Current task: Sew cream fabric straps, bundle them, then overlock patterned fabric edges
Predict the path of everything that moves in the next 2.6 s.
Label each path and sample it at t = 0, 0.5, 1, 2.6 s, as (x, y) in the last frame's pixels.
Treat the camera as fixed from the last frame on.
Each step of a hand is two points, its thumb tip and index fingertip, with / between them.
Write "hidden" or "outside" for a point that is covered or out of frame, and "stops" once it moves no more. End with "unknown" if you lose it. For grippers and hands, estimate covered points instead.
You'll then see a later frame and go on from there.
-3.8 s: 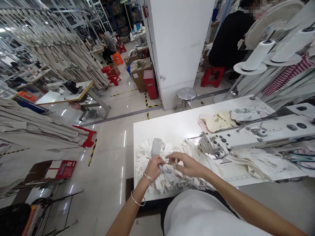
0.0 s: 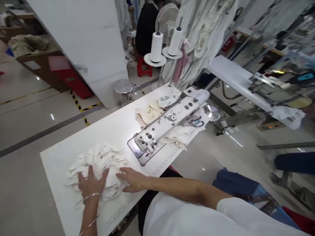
bunch of cream fabric scraps: (178, 136) (185, 132) (179, 135) (124, 114)
left hand: (114, 164)/(97, 163) (127, 160)/(119, 155) (156, 172)/(156, 169) (126, 107)/(125, 107)
right hand: (126, 191)/(121, 171) (172, 137)/(172, 126) (179, 132)/(179, 127) (160, 172)/(158, 169)

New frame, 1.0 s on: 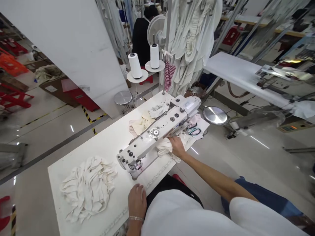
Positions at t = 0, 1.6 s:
bunch of cream fabric scraps: (167, 148) (108, 134)
left hand: (142, 191)/(143, 187) (109, 127)/(109, 127)
right hand: (167, 145)/(167, 139) (141, 194)/(141, 189)

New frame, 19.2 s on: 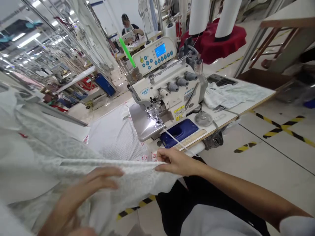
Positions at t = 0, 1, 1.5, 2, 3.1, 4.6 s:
pale leopard-patterned garment: (84, 174) (79, 157) (75, 176) (113, 150) (114, 140) (122, 138)
left hand: (111, 222)/(122, 180) (114, 156)/(121, 146) unknown
right hand: (156, 169)/(163, 164) (152, 133)/(160, 139) (151, 136)/(157, 143) (163, 156)/(162, 162) (162, 147)/(171, 153) (169, 142)/(168, 146)

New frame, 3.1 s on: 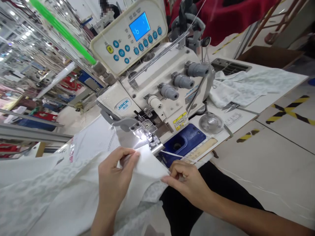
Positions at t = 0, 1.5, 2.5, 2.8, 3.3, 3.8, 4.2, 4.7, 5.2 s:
pale leopard-patterned garment: (84, 193) (92, 200) (81, 196) (74, 203) (70, 203) (54, 231) (70, 225) (78, 207) (82, 194)
left hand: (136, 152)/(134, 156) (165, 177)/(173, 175) (135, 150)/(142, 139) (129, 136)/(136, 136) (124, 137)/(118, 125) (138, 193)/(131, 174) (100, 229)/(122, 222) (154, 171)/(157, 170) (142, 153)/(139, 157)
right hand: (161, 177)/(176, 185) (172, 180)/(170, 186) (159, 173)/(158, 164) (160, 171)/(164, 179) (162, 140)/(170, 149) (158, 190)/(167, 196) outside/(154, 232) (159, 187)/(158, 178) (166, 172)/(170, 178)

